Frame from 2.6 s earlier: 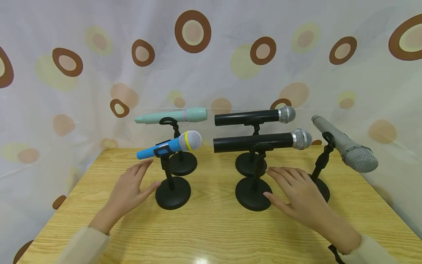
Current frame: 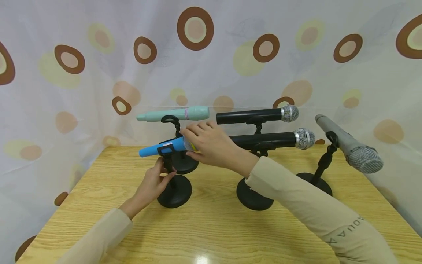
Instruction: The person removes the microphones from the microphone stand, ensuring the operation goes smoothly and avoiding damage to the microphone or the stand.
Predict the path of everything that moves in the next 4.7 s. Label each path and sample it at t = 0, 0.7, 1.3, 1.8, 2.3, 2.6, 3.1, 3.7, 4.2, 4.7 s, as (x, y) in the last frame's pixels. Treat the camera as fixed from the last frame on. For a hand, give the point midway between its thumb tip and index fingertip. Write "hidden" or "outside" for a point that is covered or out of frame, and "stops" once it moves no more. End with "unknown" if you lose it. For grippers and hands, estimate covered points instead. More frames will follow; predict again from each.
blue microphone with yellow ring: (173, 146) (171, 148) (176, 146) (183, 148) (192, 150) (192, 162) (193, 184) (200, 192) stops
black microphone stand with square clip: (170, 175) (164, 176) (157, 174) (151, 172) (147, 168) (146, 165) (143, 163) (136, 158) (131, 156) (131, 156)
left hand: (181, 165) (175, 167) (168, 164) (163, 163) (158, 160) (157, 157) (155, 152) (145, 146) (140, 144) (140, 145)
right hand: (190, 143) (188, 149) (193, 147) (201, 150) (210, 154) (209, 164) (207, 182) (212, 189) (214, 191) (215, 193)

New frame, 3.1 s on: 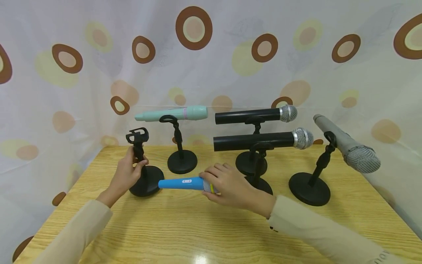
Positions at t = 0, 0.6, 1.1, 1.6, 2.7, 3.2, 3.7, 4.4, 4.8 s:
blue microphone with yellow ring: (192, 184) (198, 192) stops
black microphone stand with square clip: (142, 163) (135, 158) (129, 156) stops
left hand: (153, 152) (144, 146) (138, 144) (138, 145) (138, 146) (133, 144) (129, 141) (126, 132) (137, 129)
right hand: (206, 182) (211, 189) (212, 190) (214, 192) (213, 192) (214, 189) (211, 180) (200, 176) (194, 170)

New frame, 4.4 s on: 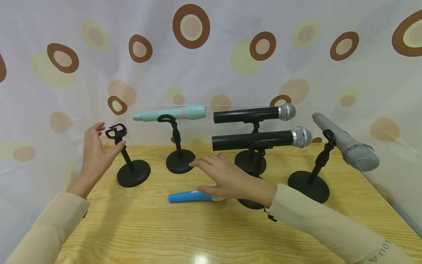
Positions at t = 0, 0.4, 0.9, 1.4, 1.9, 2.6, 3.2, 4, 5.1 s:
left hand: (124, 133) (134, 129) (157, 132) (174, 138) (182, 137) (186, 133) stops
right hand: (199, 176) (193, 170) (191, 147) (198, 126) (199, 114) (201, 112) (201, 116) (203, 116) (200, 119)

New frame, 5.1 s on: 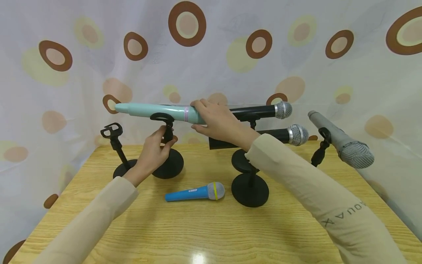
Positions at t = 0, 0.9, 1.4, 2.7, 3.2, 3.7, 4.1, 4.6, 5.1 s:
mint green microphone: (165, 112) (166, 115) (168, 115) (171, 116) (174, 118) (176, 119) (176, 120) (178, 120) (190, 114)
black microphone stand with rounded clip: (168, 144) (167, 146) (168, 147) (168, 145) (167, 145) (167, 145) (166, 144) (166, 145) (159, 143)
left hand: (182, 135) (181, 138) (183, 139) (182, 139) (181, 140) (182, 139) (182, 139) (181, 139) (173, 138)
right hand: (197, 117) (195, 121) (198, 122) (203, 125) (205, 127) (206, 127) (208, 126) (209, 127) (219, 121)

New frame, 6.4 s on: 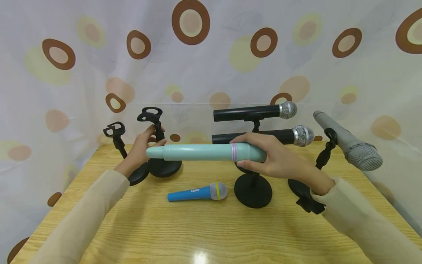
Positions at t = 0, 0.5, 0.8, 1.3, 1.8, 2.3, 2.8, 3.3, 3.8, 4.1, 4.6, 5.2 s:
blue microphone with yellow ring: (198, 194) (198, 194) (198, 194) (198, 194) (198, 194) (198, 194) (198, 194) (198, 194) (198, 192) (198, 190) (197, 183) (197, 183)
mint green microphone: (208, 153) (208, 187) (206, 197) (202, 209) (199, 212) (200, 213) stops
black microphone stand with rounded clip: (161, 142) (163, 144) (167, 145) (169, 145) stops
left hand: (172, 136) (174, 137) (178, 137) (181, 137) (181, 139) (179, 139) (178, 137) (174, 139) (168, 143) (169, 148) (187, 155) (220, 170)
right hand: (239, 154) (234, 182) (230, 192) (224, 202) (223, 206) (223, 210) (223, 210) (224, 209) (225, 208) (226, 204) (233, 191) (248, 173)

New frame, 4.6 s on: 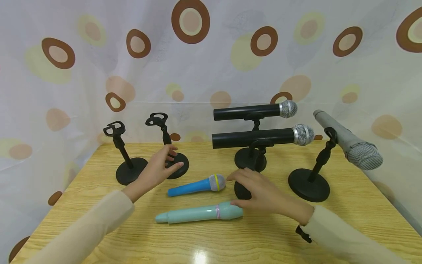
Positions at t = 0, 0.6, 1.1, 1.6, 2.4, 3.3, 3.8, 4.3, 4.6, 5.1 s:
black microphone with silver head: (262, 137) (262, 137) (262, 137) (262, 137) (263, 137) (265, 131) (265, 122) (265, 119) (263, 120) (260, 122)
black microphone stand with rounded clip: (256, 168) (256, 168) (256, 168) (256, 168) (257, 170) (256, 163) (252, 156) (244, 154) (241, 156) (235, 156)
left hand: (187, 155) (220, 169) (244, 172) (259, 161) (267, 161) (267, 156) (265, 147) (260, 145) (256, 145) (252, 147)
right hand: (233, 190) (249, 172) (269, 149) (278, 136) (282, 137) (285, 132) (289, 127) (286, 125) (284, 129) (281, 131)

